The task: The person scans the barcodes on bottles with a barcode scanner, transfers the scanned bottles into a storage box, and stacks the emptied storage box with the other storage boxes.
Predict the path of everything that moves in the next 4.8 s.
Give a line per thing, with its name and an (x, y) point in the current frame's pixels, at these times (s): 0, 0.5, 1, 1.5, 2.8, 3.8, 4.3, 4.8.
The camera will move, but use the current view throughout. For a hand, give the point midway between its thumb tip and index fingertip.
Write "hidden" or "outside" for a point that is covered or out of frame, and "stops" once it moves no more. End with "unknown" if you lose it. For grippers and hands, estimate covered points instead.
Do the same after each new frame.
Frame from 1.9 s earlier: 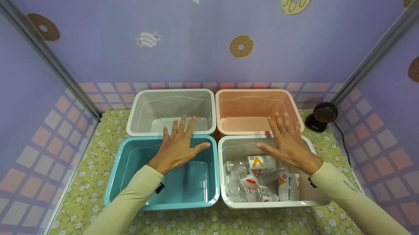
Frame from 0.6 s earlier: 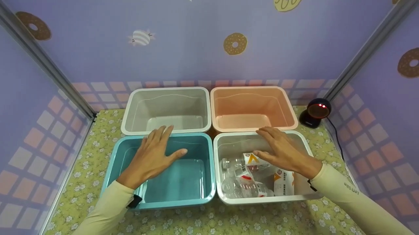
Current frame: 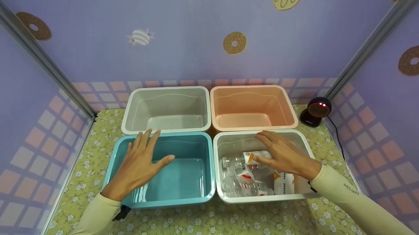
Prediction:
clear water bottle with red and white label: (249, 187) (249, 187) (249, 187) (249, 187) (249, 187) (245, 187) (243, 186) (244, 181)
right hand: (251, 143) (252, 145) (251, 148) (252, 150) (241, 174) (238, 184) (232, 183) (239, 171)

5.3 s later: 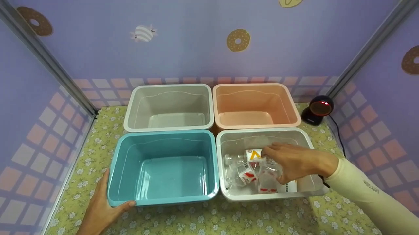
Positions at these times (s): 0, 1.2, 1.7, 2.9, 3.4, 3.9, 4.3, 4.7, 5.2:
clear water bottle with red and white label: (268, 176) (279, 179) (279, 179) (274, 149) (279, 142) (280, 135) (287, 123) (292, 118) (299, 115)
right hand: (269, 166) (282, 165) (292, 170) (287, 146) (294, 140) (296, 134) (302, 126) (307, 124) (311, 122)

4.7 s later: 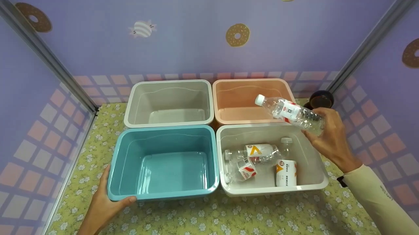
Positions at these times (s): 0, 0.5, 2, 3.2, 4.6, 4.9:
clear water bottle with red and white label: (291, 113) (299, 109) (316, 111) (322, 116) (320, 120) (319, 119)
right hand: (306, 118) (311, 117) (325, 121) (331, 126) (329, 129) (328, 129)

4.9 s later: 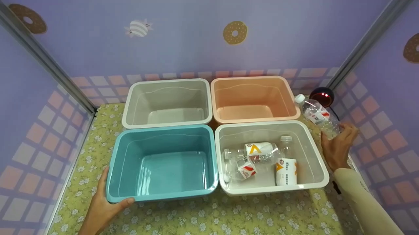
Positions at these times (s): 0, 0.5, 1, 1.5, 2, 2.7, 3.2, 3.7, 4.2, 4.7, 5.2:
clear water bottle with red and white label: (319, 116) (321, 113) (316, 108) (311, 105) (303, 102) (292, 104) (282, 106) (275, 106) (272, 106) (269, 103) (265, 104)
right hand: (328, 126) (329, 123) (324, 118) (319, 115) (313, 112) (305, 112) (295, 112) (288, 109) (286, 106) (282, 102) (277, 101)

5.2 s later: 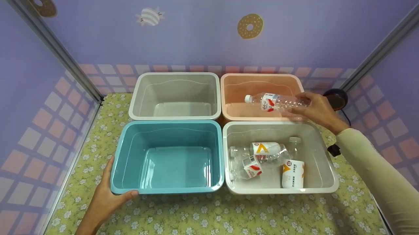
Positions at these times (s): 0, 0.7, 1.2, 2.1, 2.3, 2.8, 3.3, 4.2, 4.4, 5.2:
clear water bottle with red and white label: (276, 103) (270, 104) (265, 106) (259, 110) (258, 110) (261, 117) stops
right hand: (289, 100) (282, 101) (277, 102) (270, 110) (267, 108) (272, 103) (270, 106) (259, 126) (259, 131) (256, 148)

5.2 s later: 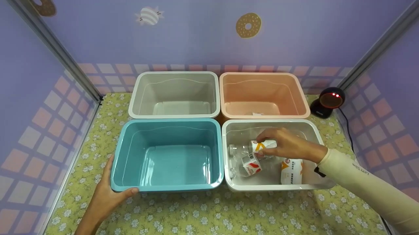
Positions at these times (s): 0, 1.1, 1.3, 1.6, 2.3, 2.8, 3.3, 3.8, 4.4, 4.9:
clear water bottle with red and white label: (254, 165) (254, 165) (254, 165) (254, 166) (255, 170) (255, 169) (259, 158) (263, 151) (266, 146) (269, 143)
right hand: (255, 145) (256, 161) (256, 161) (256, 162) (257, 167) (260, 163) (262, 154) (266, 148) (269, 143) (273, 140)

